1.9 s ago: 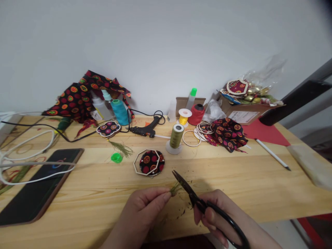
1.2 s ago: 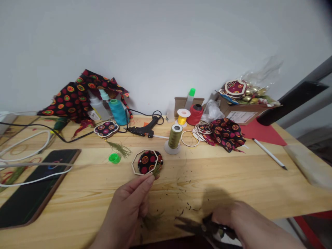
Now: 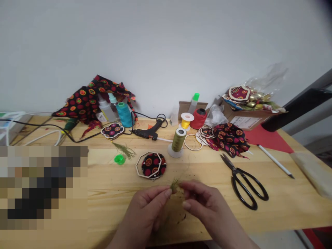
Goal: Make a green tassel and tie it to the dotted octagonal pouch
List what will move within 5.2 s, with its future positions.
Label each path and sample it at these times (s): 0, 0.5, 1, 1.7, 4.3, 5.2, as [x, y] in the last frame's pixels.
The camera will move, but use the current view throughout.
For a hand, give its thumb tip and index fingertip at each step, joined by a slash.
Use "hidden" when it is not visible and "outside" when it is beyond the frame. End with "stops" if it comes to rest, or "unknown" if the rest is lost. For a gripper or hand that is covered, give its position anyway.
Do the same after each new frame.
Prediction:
green thread bundle for the tassel: [174, 187] [176, 196] [175, 194] [177, 194] [182, 201] [180, 189]
left hand: [173, 188]/[173, 201] [179, 196]/[184, 205] [176, 194]/[172, 215] [175, 197]/[180, 208] [180, 201]/[188, 203] [180, 194]/[182, 204]
right hand: [181, 200]/[178, 188] [176, 198]/[176, 196] [176, 192]/[178, 196] [199, 169]/[196, 173] [198, 195]/[191, 205] [196, 180]/[193, 191]

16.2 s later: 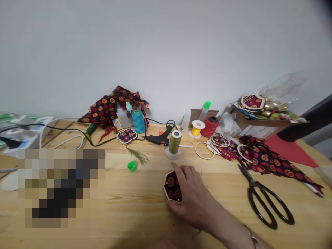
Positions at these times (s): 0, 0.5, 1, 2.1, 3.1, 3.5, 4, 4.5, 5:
green thread bundle for the tassel: hidden hidden hidden [190, 212] [190, 200] [192, 209] [191, 205] [190, 204] [193, 206]
dotted octagonal pouch: [173, 187] [174, 184] [184, 183] stops
right hand: [172, 197]/[172, 163] [176, 195]/[176, 161] [196, 177]/[196, 167] [191, 205]/[193, 219] [195, 198]/[190, 208] [191, 202]/[190, 215] [190, 197]/[191, 210] [203, 184]/[200, 186] [197, 229]/[181, 220]

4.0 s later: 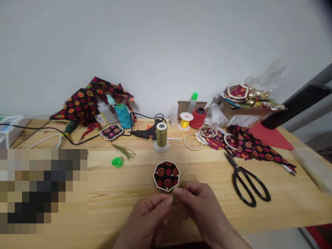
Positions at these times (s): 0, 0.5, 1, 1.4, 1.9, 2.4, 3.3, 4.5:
green thread bundle for the tassel: [174, 195] [174, 194] [177, 196] [180, 198] [183, 201] [178, 188] [170, 193] [167, 186]
left hand: [175, 196]/[172, 213] [175, 195]/[176, 206] [183, 208]/[195, 215] [185, 214]/[192, 234] [181, 207]/[180, 220] [177, 189]/[178, 201] [168, 178]/[177, 179] [165, 170]/[174, 168]
right hand: [173, 188]/[174, 201] [187, 174]/[184, 176] [181, 217]/[165, 210] [190, 216]/[181, 220] [196, 193]/[191, 204] [189, 186]/[188, 196] [172, 191]/[175, 207] [167, 199]/[170, 203]

